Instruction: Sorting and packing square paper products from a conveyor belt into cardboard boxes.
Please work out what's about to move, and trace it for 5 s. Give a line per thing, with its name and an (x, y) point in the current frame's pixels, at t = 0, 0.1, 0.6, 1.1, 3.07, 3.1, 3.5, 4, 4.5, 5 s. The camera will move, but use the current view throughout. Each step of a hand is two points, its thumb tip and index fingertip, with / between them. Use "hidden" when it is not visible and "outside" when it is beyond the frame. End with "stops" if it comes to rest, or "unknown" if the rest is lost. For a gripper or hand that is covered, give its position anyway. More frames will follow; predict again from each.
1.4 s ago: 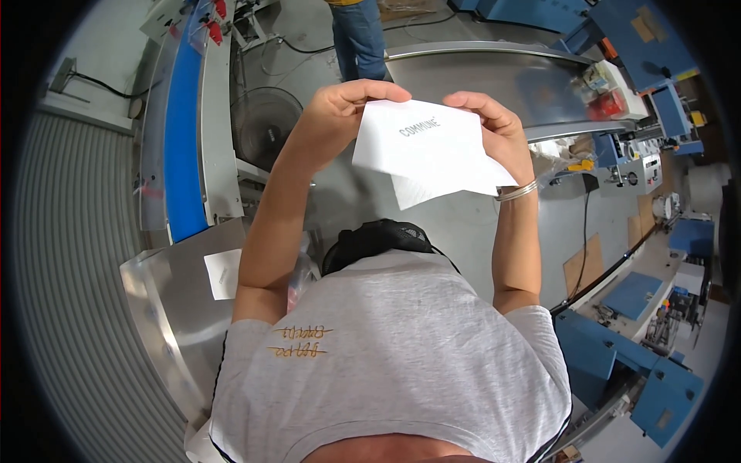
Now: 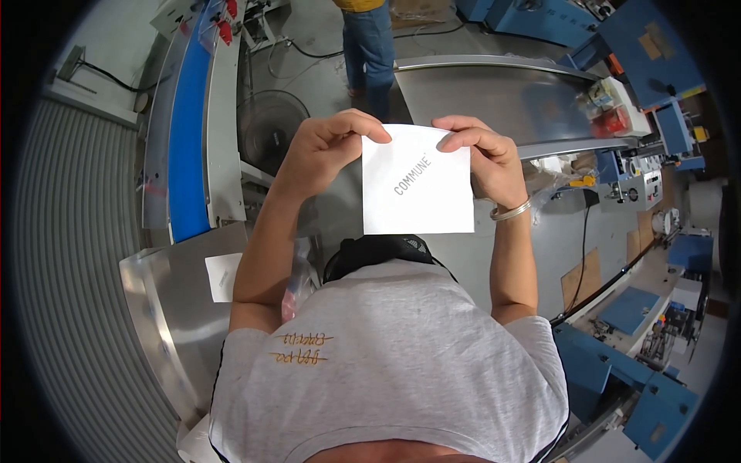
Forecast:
white square napkin printed COMMUNE: (417, 178) (420, 176) (410, 172) (423, 140) (423, 147) (424, 146) (428, 154) (342, 164) (246, 285) (258, 287)
left hand: (359, 141)/(380, 143) (361, 137)/(378, 141) (397, 144)/(402, 113) (404, 140)/(406, 129) (390, 122)/(394, 124) (390, 123)/(395, 127) (384, 130)/(392, 136) (320, 189)/(318, 185) (255, 299)/(257, 294) (264, 304)/(270, 301)
right hand: (456, 148)/(444, 149) (458, 148)/(443, 149) (449, 127)/(440, 107) (455, 114)/(457, 109) (474, 156)/(466, 150) (474, 157)/(467, 152) (470, 156)/(469, 147) (346, 142)/(343, 139) (238, 262)/(244, 259) (262, 263)/(257, 256)

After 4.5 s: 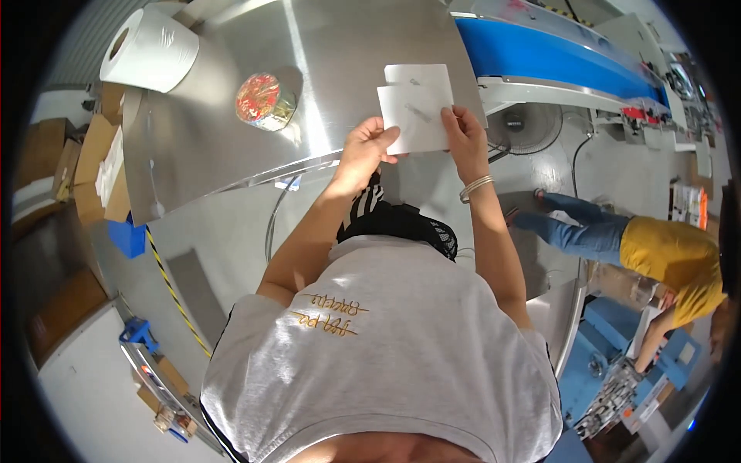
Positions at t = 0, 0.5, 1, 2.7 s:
white square napkin printed COMMUNE: (413, 118) (408, 131) (420, 99) outside
white square napkin printed COMMUNE: (419, 76) (419, 76) hidden outside
left hand: (398, 129)/(401, 130) (388, 139)/(391, 146) (399, 108)/(397, 116) outside
right hand: (446, 115)/(444, 118) (440, 144)/(446, 136) (453, 112)/(460, 106) (472, 207)/(485, 199)

